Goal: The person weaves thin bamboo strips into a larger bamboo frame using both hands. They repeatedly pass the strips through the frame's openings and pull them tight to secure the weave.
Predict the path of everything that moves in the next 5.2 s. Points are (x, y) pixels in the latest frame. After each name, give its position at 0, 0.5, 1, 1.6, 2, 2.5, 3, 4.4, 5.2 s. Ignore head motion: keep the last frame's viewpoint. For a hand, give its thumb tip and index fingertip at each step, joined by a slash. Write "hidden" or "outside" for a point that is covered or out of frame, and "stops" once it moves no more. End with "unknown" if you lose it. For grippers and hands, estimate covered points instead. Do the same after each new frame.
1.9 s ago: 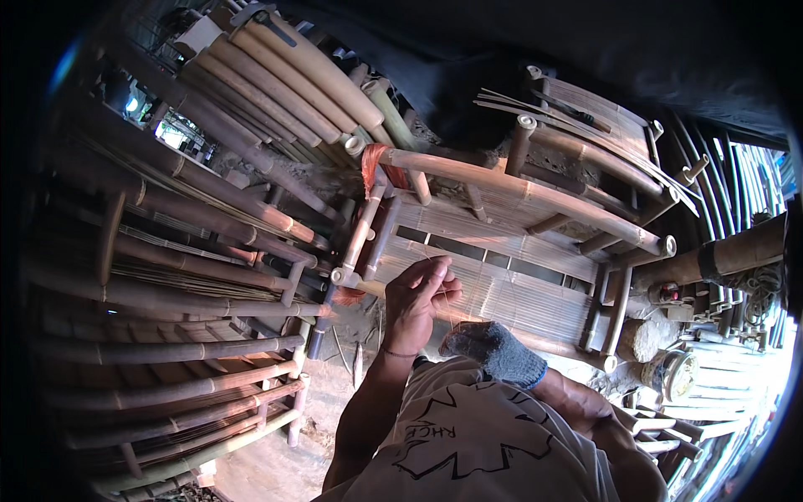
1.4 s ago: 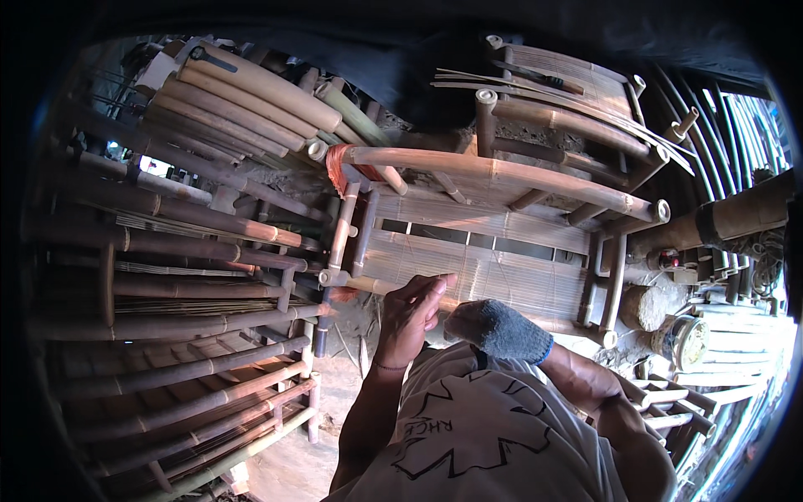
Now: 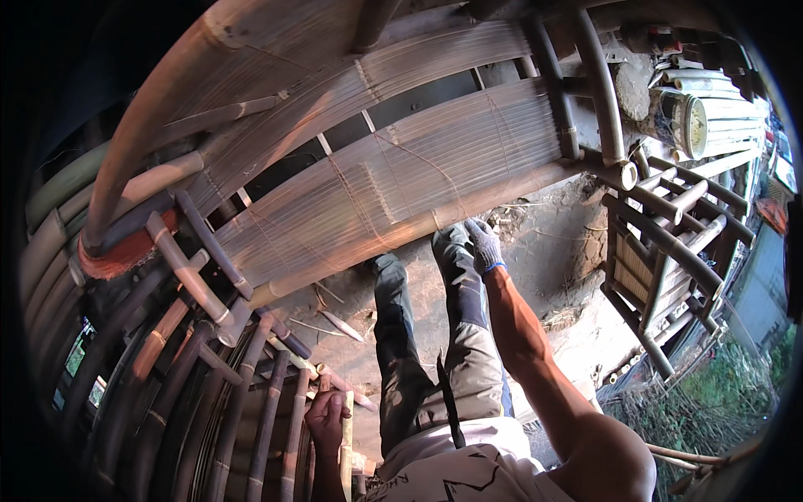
thin bamboo binding strip: (429, 163) (411, 229) (389, 236) (422, 270) (394, 254) (398, 251) (395, 254) (395, 246) (421, 211)
left hand: (334, 397)/(340, 395) (351, 314)/(355, 310) (383, 255)/(383, 250) (409, 289)/(414, 281) (383, 277)/(381, 273) (385, 272)/(380, 268) (374, 273)/(375, 273) (369, 272)/(370, 271) (464, 368)/(463, 360)
right hand: (465, 222)/(462, 221) (436, 237)/(417, 235) (398, 255)/(388, 239) (429, 305)/(426, 296) (402, 274)/(387, 251) (409, 269)/(391, 247) (401, 272)/(391, 253) (404, 271)/(381, 234) (438, 251)/(422, 258)

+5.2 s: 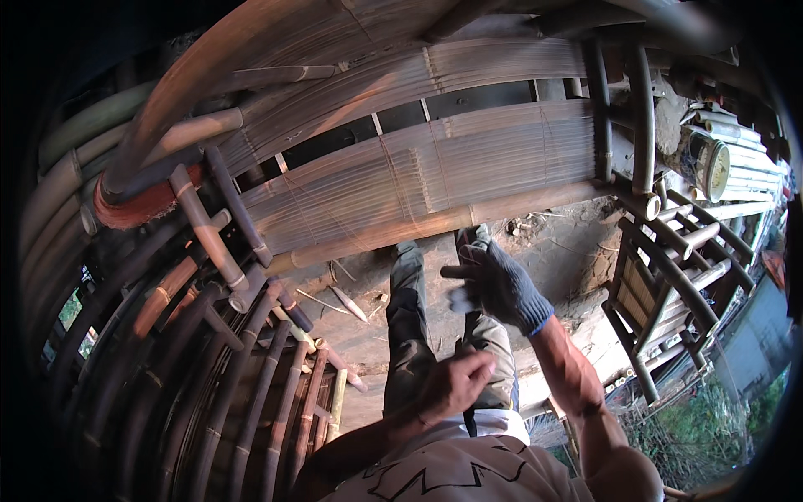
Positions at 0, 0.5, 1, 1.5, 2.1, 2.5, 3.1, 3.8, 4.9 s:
thin bamboo binding strip: (547, 141) (547, 141) (547, 141) (518, 93) (537, 92) (578, 169) (526, 125) (567, 127) (529, 104)
left hand: (489, 361)/(489, 353) (372, 328)/(368, 316) (521, 155)/(546, 137) (498, 110)/(495, 103) (525, 106)/(523, 109) (528, 99)/(519, 99) (524, 124)/(514, 110) (537, 140)/(519, 108) (527, 139)/(511, 108)
right hand: (484, 247)/(466, 251) (613, 346)/(612, 345) (553, 191)/(557, 192) (601, 105)/(598, 101) (558, 100)/(553, 88) (628, 230)/(624, 232) (539, 136)/(545, 131) (615, 131)/(612, 136) (549, 108)/(556, 107)

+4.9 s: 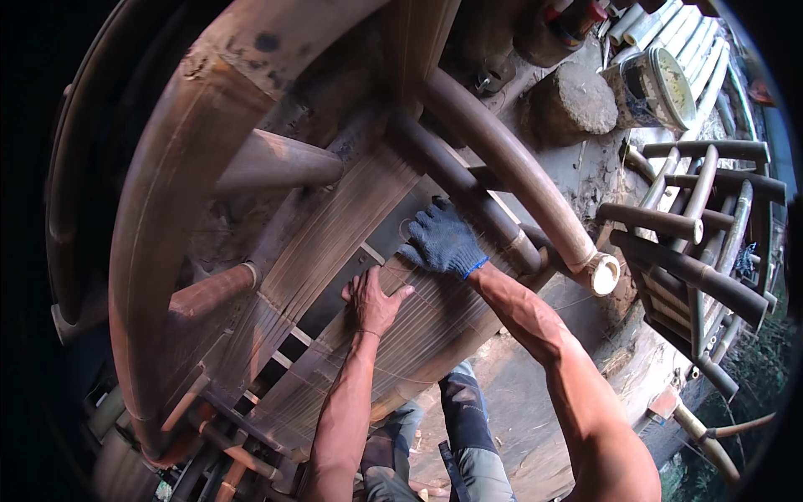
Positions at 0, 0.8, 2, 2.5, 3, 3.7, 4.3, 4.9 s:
thin bamboo binding strip: (406, 232) (447, 268) (436, 267) (536, 233) (492, 337) (564, 231) (480, 284) (386, 242)
left hand: (413, 289)/(379, 266) (320, 301)/(314, 298) (410, 276)/(408, 256) (447, 284)/(440, 300) (550, 412)/(551, 402) (427, 271)/(421, 244) (447, 276)/(444, 283) (372, 250)/(373, 236)
right hand: (405, 248)/(418, 233) (543, 319)/(542, 319) (425, 299)/(433, 306) (645, 167)/(662, 140) (415, 310)/(444, 287) (765, 202)/(756, 188) (487, 309)/(478, 283) (392, 239)/(393, 234)

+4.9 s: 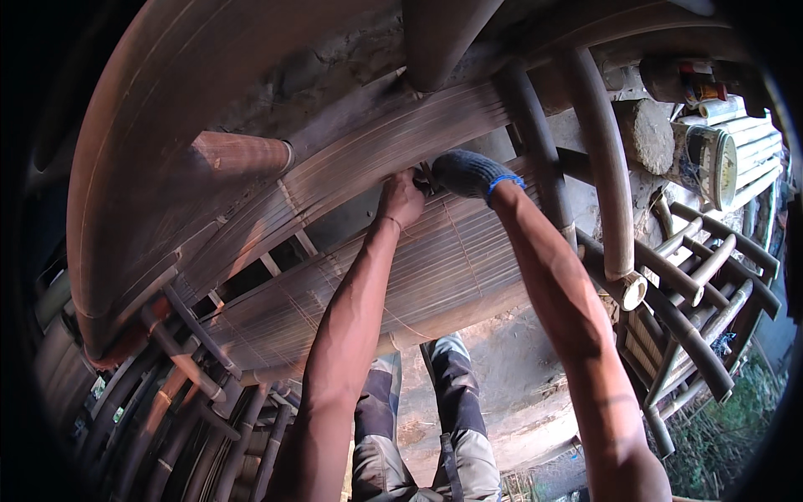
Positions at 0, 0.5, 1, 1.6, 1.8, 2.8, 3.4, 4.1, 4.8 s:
thin bamboo binding strip: (424, 183) (510, 229) (464, 197) (472, 188) (478, 199) (451, 242) stops
thin bamboo binding strip: (401, 324) (401, 324) (401, 324) (401, 324) (401, 324) (395, 322) (307, 249) (322, 295) (409, 296)
left hand: (415, 185)/(419, 172) (412, 187)/(409, 187) (423, 199)/(419, 205) (425, 201)/(424, 205) (423, 200)/(422, 205) (375, 300)/(396, 272) (312, 253)/(315, 238) (324, 288)/(325, 285) (324, 259)/(325, 256)
right hand: (439, 181)/(439, 177) (640, 248)/(633, 245) (488, 230)/(501, 191) (526, 165)/(507, 161) (534, 174)/(527, 189) (421, 341)/(438, 311) (373, 217)/(372, 216) (372, 339)/(372, 326) (529, 357)/(529, 333)

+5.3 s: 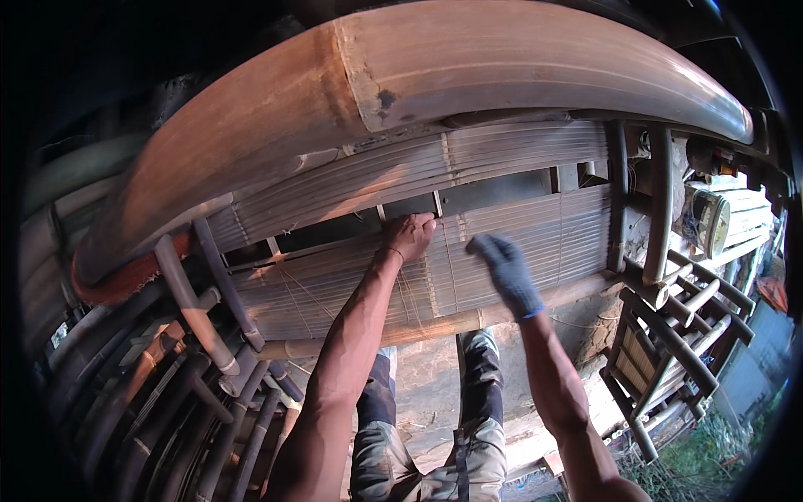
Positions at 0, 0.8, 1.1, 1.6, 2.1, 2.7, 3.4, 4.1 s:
thin bamboo binding strip: (458, 232) (472, 257) (487, 263) stops
thin bamboo binding strip: (409, 299) (409, 299) (409, 299) (365, 227) (394, 212) (385, 253) (392, 244) (410, 252)
left hand: (432, 222)/(430, 217) (424, 223)/(424, 212) (418, 305)/(429, 300) (355, 229)/(356, 225) (386, 215)/(388, 213) (378, 241)/(382, 237) (401, 259)/(387, 222) (400, 261)/(386, 227)
right hand: (473, 240)/(467, 241) (509, 276)/(502, 283) (590, 307)/(615, 302) (498, 249)/(493, 248) (397, 215)/(398, 214) (393, 270)/(397, 265) (408, 249)/(416, 241) (444, 249)/(448, 259)

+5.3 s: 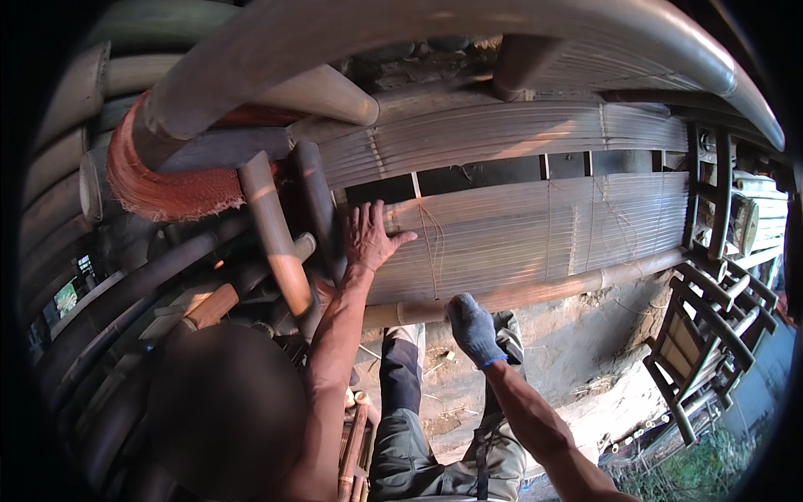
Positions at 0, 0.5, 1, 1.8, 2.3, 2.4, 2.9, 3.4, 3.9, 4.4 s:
thin bamboo binding strip: (434, 245) (509, 189) (416, 196) (476, 239) (423, 216) (429, 220) (417, 250) (459, 198) (461, 204) (537, 198)
left hand: (419, 237)/(382, 198) (392, 199)/(387, 200) (415, 196)/(412, 200) (430, 237)/(402, 187) (431, 233)/(414, 192) (430, 234)/(414, 196) (434, 233)/(417, 197) (424, 223)/(396, 183) (391, 203)/(387, 195) (438, 202)/(435, 187)
right hand: (453, 308)/(459, 308) (581, 176)/(577, 173) (433, 199)/(429, 183) (553, 302)/(574, 281) (432, 230)/(438, 235) (431, 235)/(438, 239) (446, 265)/(452, 272) (505, 186)/(499, 207) (514, 196)/(505, 205) (660, 212)/(656, 201)

